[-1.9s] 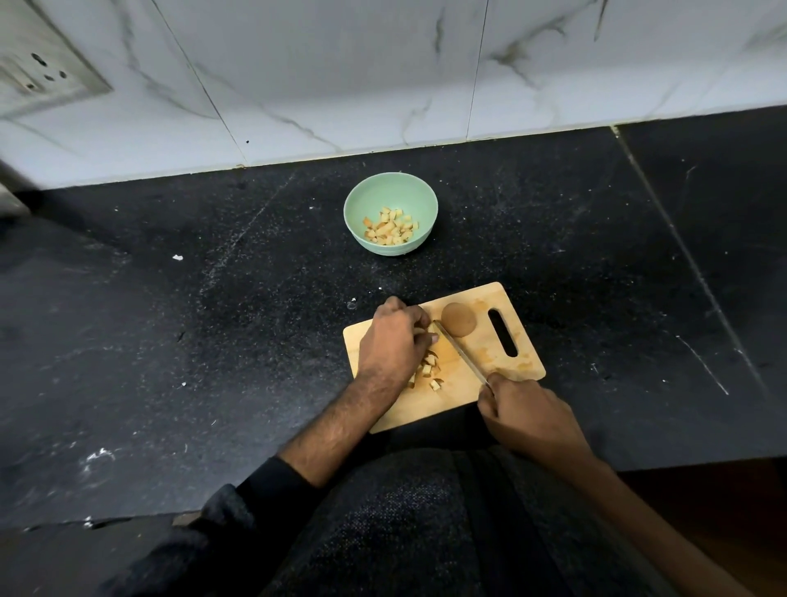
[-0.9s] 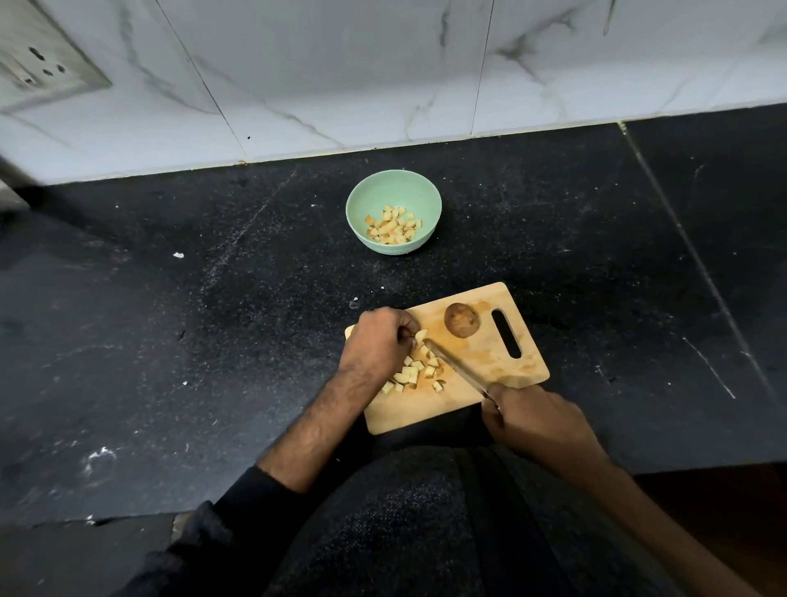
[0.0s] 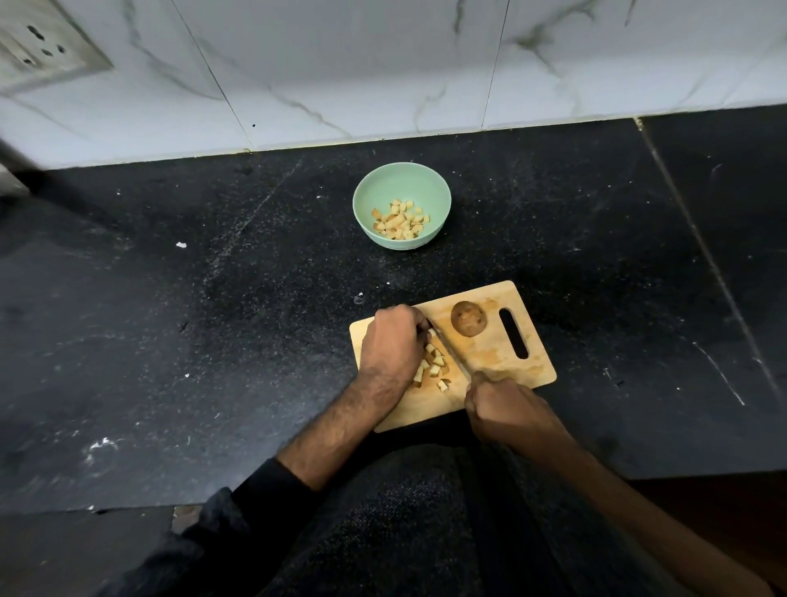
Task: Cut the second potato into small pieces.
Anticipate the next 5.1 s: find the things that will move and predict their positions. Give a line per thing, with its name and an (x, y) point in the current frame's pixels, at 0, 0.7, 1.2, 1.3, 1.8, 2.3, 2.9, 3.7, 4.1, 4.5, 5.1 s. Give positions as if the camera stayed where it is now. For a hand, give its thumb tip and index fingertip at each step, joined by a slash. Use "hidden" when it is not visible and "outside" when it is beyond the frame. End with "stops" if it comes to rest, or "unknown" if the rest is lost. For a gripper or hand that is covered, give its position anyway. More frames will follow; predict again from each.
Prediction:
kitchen knife: (457, 361) (456, 363) (458, 359) (454, 364) (466, 374) (455, 372) (467, 359) (450, 362) (455, 331) (465, 322) (453, 339)
bunch of small potato pieces: (428, 337) (426, 341) (426, 340) (429, 340) (427, 342) (412, 366) (412, 366) (412, 366) (413, 364) (429, 365) (435, 368)
left hand: (423, 332)/(429, 331) (416, 331)/(417, 328) (415, 331)/(416, 331) (413, 330)/(416, 332) (408, 330)/(421, 333) (388, 320)/(397, 320) (395, 313)/(408, 312) (389, 350)/(394, 349) (410, 336)/(417, 332) (439, 353)/(444, 348) (431, 357)/(438, 354)
right hand: (467, 386)/(472, 390) (464, 387)/(473, 395) (465, 385)/(473, 392) (463, 389)/(471, 395) (477, 399)/(486, 409) (472, 391)/(476, 398) (480, 383)/(487, 398) (463, 382)/(470, 390) (461, 363)/(466, 369) (448, 352)/(447, 350) (447, 362)/(443, 359)

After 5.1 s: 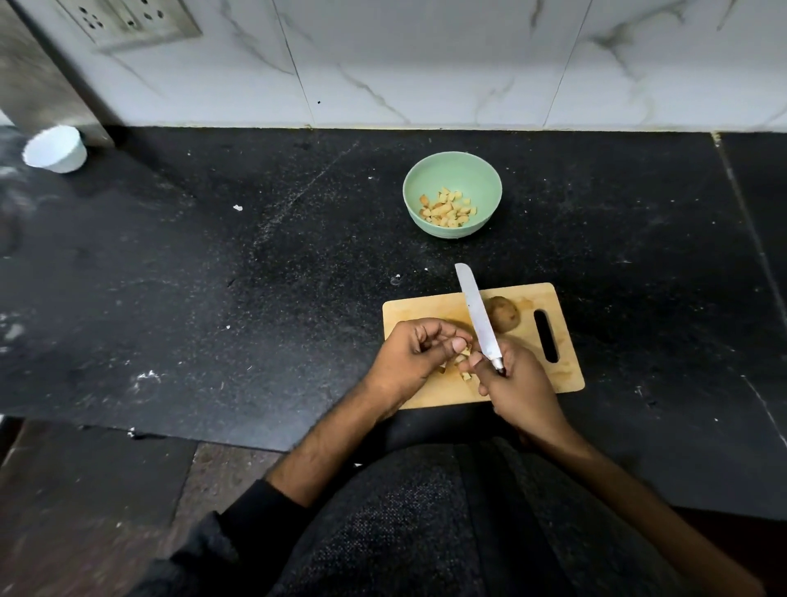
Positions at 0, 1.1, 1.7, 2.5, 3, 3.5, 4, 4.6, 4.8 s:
kitchen knife: (483, 330) (462, 324) (456, 331) (458, 303) (467, 309) (477, 308) (502, 316) (506, 366) (504, 367)
bunch of small potato pieces: (461, 356) (445, 348) (432, 353) (432, 353) (434, 351) (455, 348) (464, 335) (483, 332) (487, 334)
left hand: (459, 343)/(466, 342) (442, 351)/(438, 345) (388, 335)/(400, 317) (420, 344)/(425, 335) (426, 326)/(426, 324) (461, 330)/(460, 330) (468, 319)/(467, 317) (479, 328)/(477, 327) (475, 330)/(476, 331)
right hand: (473, 351)/(470, 348) (455, 356)/(452, 344) (466, 367)/(465, 341) (465, 347)/(459, 327) (478, 347)/(469, 325) (465, 336)/(471, 330) (492, 340)/(493, 328) (511, 391)/(520, 399) (514, 398)/(518, 396)

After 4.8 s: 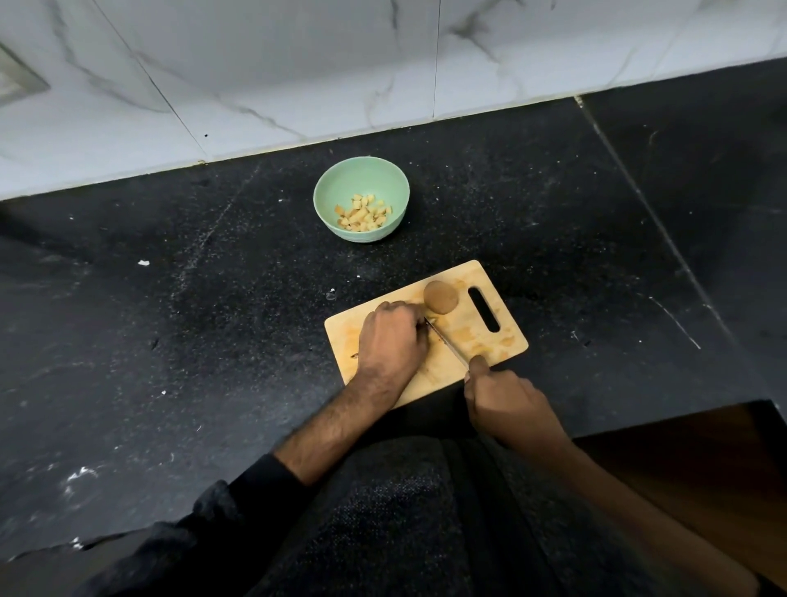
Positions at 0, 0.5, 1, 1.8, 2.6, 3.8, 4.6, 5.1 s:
kitchen knife: (454, 350) (454, 356) (447, 355) (464, 346) (448, 328) (463, 316) (452, 316) (452, 327)
brown potato half: (441, 297) (441, 297) (441, 297) (441, 297) (441, 297) (421, 314) (434, 311) (436, 312)
bunch of small potato pieces: (429, 322) (428, 323) (427, 326) (407, 349) (399, 358) (399, 358) hidden hidden
left hand: (419, 323)/(420, 323) (419, 323)/(421, 326) (412, 330)/(417, 332) (401, 326)/(406, 328) (380, 310)/(393, 305) (429, 333)/(420, 298) (439, 319)/(423, 299) (440, 327)/(428, 308)
right hand: (469, 375)/(473, 373) (479, 401)/(474, 388) (460, 383)/(464, 374) (480, 376)/(484, 373) (462, 359)/(470, 364) (464, 342)/(467, 338) (461, 344)/(475, 352) (454, 350)/(468, 356)

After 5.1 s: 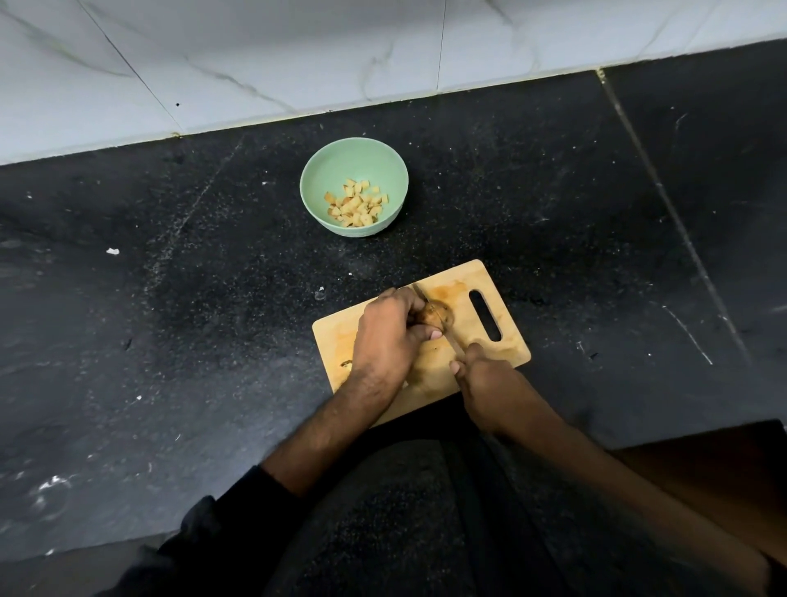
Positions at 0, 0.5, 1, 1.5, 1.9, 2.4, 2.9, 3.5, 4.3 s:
kitchen knife: (450, 337) (466, 363) (477, 373) (471, 347) (462, 350) stops
brown potato half: (433, 316) (436, 315) (416, 323) (427, 335) (428, 332) (425, 335) (419, 334) (433, 333) (425, 327)
left hand: (436, 335)/(425, 315) (437, 328)/(428, 293) (426, 339)/(416, 301) (436, 348)/(434, 313) (442, 350)/(432, 315) (436, 346)/(422, 317) (429, 350)/(416, 315) (441, 356)/(438, 318) (409, 341)/(417, 345)
right hand: (452, 363)/(466, 369) (477, 400)/(495, 413) (487, 410)/(503, 425) (478, 380)/(492, 390) (469, 385)/(483, 394) stops

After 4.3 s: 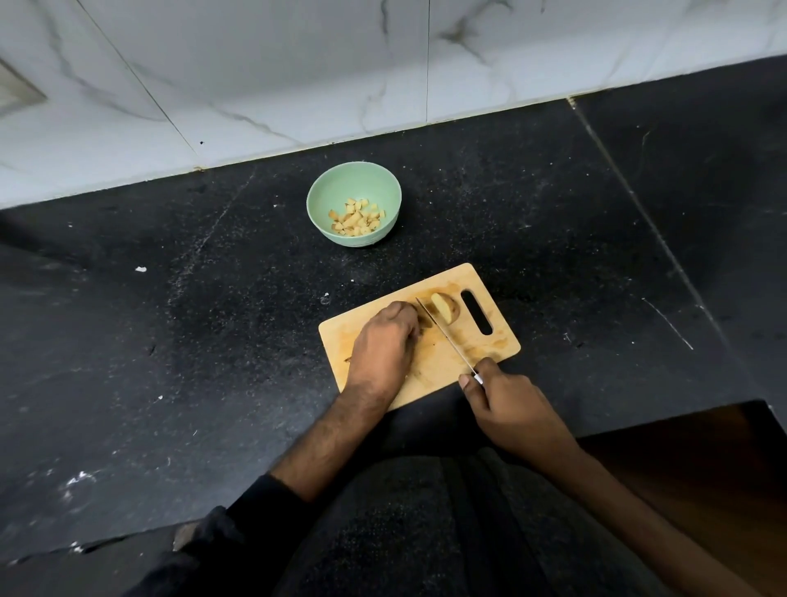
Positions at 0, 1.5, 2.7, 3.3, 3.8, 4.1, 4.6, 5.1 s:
kitchen knife: (454, 343) (453, 337) (449, 336) (445, 337) (449, 351) (458, 361) (444, 340) (443, 340)
left hand: (407, 335)/(413, 337) (422, 336)/(422, 318) (425, 322)/(422, 303) (412, 322)/(419, 312) (420, 321)/(415, 305) (420, 322)/(419, 311) (419, 322)/(419, 315) (407, 322)/(419, 323)
right hand: (462, 374)/(475, 382) (469, 371)/(473, 377) (453, 361)/(465, 370) (452, 362)/(461, 372) (466, 386)/(470, 383) (476, 397)/(487, 405) (451, 369)/(460, 376) (452, 370)/(460, 379)

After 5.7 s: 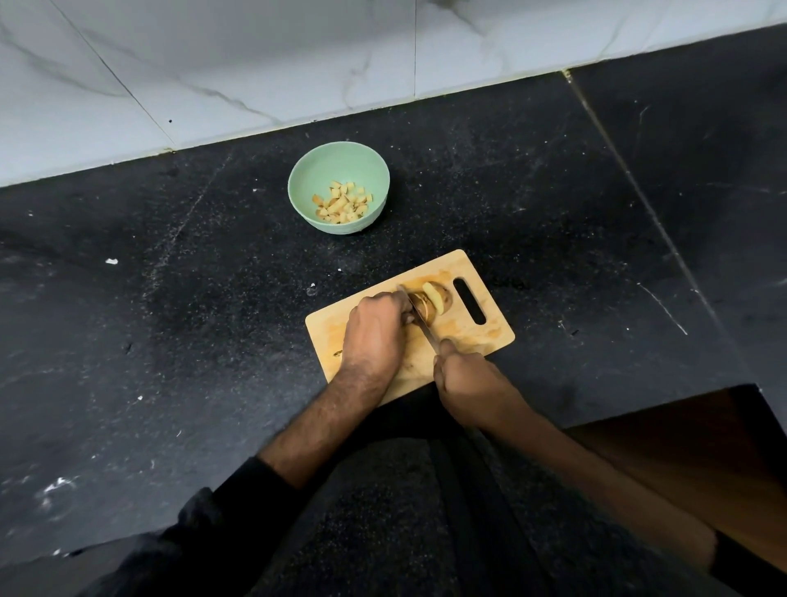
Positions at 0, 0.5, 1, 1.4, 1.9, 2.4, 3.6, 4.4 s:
kitchen knife: (428, 330) (443, 353) (459, 330) (448, 327) (449, 332) (455, 330) (447, 328) (442, 328)
left hand: (393, 314)/(406, 312) (404, 314)/(407, 312) (414, 326)/(420, 294) (419, 329)/(402, 306) (417, 325)/(408, 317) (414, 307)/(406, 283) (415, 312)/(410, 297) (413, 309)/(405, 304)
right hand: (434, 356)/(439, 360) (464, 389)/(469, 392) (466, 360)/(473, 372) (454, 356)/(460, 361) (454, 364)/(465, 371) (457, 358)/(466, 365) (454, 359)/(463, 364) (454, 358)/(459, 360)

